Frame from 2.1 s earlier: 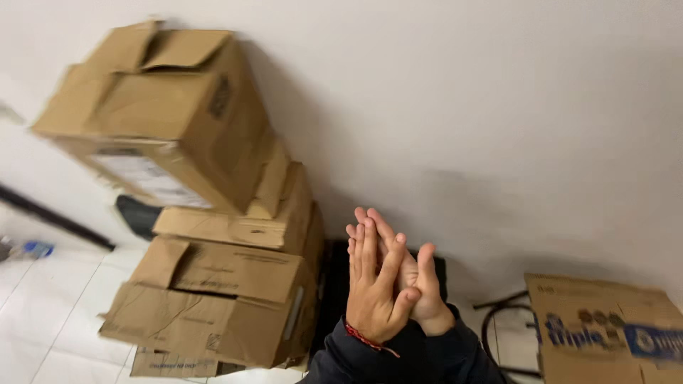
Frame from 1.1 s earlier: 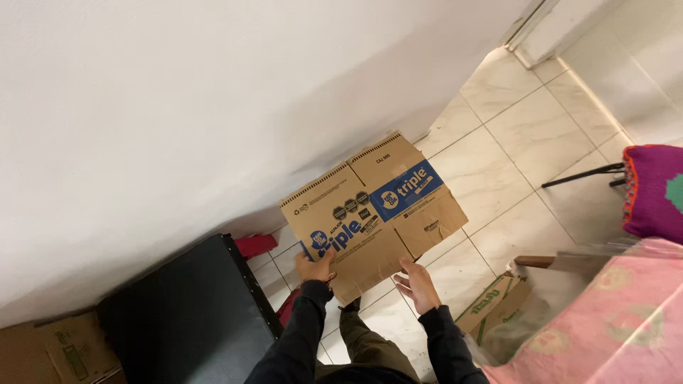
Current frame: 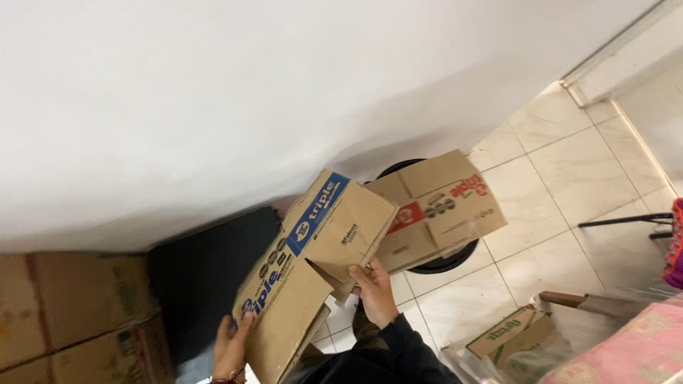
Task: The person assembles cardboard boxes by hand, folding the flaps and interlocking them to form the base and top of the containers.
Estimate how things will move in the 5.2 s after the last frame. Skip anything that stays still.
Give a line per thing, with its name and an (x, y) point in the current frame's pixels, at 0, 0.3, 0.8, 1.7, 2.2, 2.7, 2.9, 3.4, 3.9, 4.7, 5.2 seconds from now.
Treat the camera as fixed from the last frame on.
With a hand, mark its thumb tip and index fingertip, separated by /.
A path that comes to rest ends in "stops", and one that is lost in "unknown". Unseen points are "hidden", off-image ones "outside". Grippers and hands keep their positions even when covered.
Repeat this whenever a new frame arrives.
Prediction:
cardboard box with blue triple label: (309, 261) (260, 301) (234, 302) (225, 305) (218, 302) (231, 299) (233, 298) (239, 293) (226, 294) (211, 300) (222, 299)
left hand: (249, 315)/(229, 318) outside/(232, 339) outside/(229, 360) (175, 314)/(178, 307) (183, 308)/(182, 297) (244, 302)/(213, 269) (241, 272)/(235, 254) (233, 248)/(227, 236) (226, 290)/(227, 271) (209, 299)/(204, 288) (188, 296)/(183, 283)
right hand: (353, 269)/(354, 256) (301, 277)/(315, 279) (273, 288)/(285, 285) (290, 295)/(290, 274) (228, 328)/(201, 266) (238, 282)/(264, 239) (241, 300)/(225, 268) (267, 314)/(253, 294) (244, 332)/(244, 301) (227, 341)/(245, 322) (260, 276)/(261, 269)

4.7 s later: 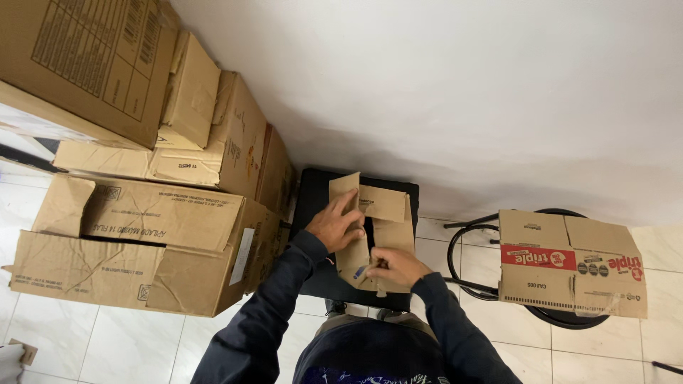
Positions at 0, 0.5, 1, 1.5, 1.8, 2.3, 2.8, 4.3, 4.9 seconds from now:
cardboard box with blue triple label: (371, 235) (373, 239) (380, 217) (376, 243) (376, 244) (371, 248) (375, 249) (373, 248) (379, 246)
left hand: (366, 232)/(362, 221) (340, 222)/(336, 209) (308, 217)/(330, 220) (357, 289)/(328, 245) (347, 270)/(328, 250) (383, 289)/(363, 249) (377, 223)/(377, 212) (351, 249)/(323, 233) (341, 303)/(329, 279)
right hand: (361, 275)/(376, 268) (413, 237)/(411, 233) (453, 237)/(420, 239) (415, 248)/(420, 241) (412, 222)/(428, 193) (378, 241)/(386, 202) (400, 258)/(396, 231) (400, 257)/(404, 234) unknown

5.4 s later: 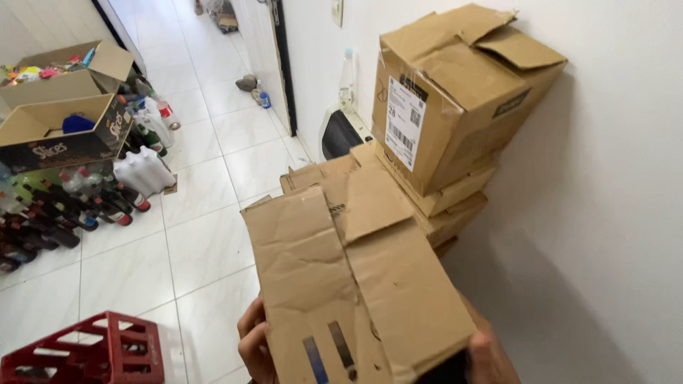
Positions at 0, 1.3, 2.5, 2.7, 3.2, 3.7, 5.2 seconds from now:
cardboard box with blue triple label: (357, 288) (338, 216) stops
left hand: (278, 348)/(275, 327) (318, 264)/(314, 256) outside outside outside outside/(401, 374) outside/(449, 375)

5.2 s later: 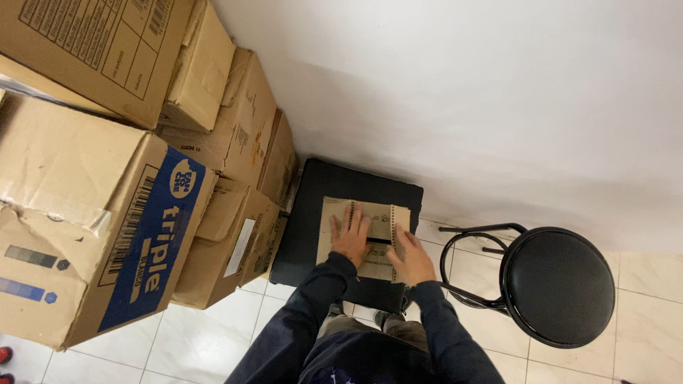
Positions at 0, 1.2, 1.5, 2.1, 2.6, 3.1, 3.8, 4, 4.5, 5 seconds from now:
cardboard box with red triple label: (365, 241) (366, 247) (364, 244) (374, 256) (368, 254) (360, 256) (355, 260) (355, 260) (366, 265) (366, 266)
left hand: (370, 244)/(366, 215) (359, 246)/(356, 227) (355, 224)/(349, 216) (337, 223)/(334, 221) (344, 259)/(328, 222) (336, 273)/(325, 260) (365, 263)/(372, 237) (371, 245)/(367, 235) (373, 249)/(364, 243) (342, 275)/(362, 258)
right hand: (386, 247)/(397, 223) (357, 260)/(359, 249) (366, 267)/(382, 273) (429, 235)/(408, 232) (399, 254)/(409, 251) (405, 249)/(397, 229) (376, 275)/(386, 246) (390, 282)/(388, 257) (362, 279)/(360, 260) (362, 283)/(358, 265)

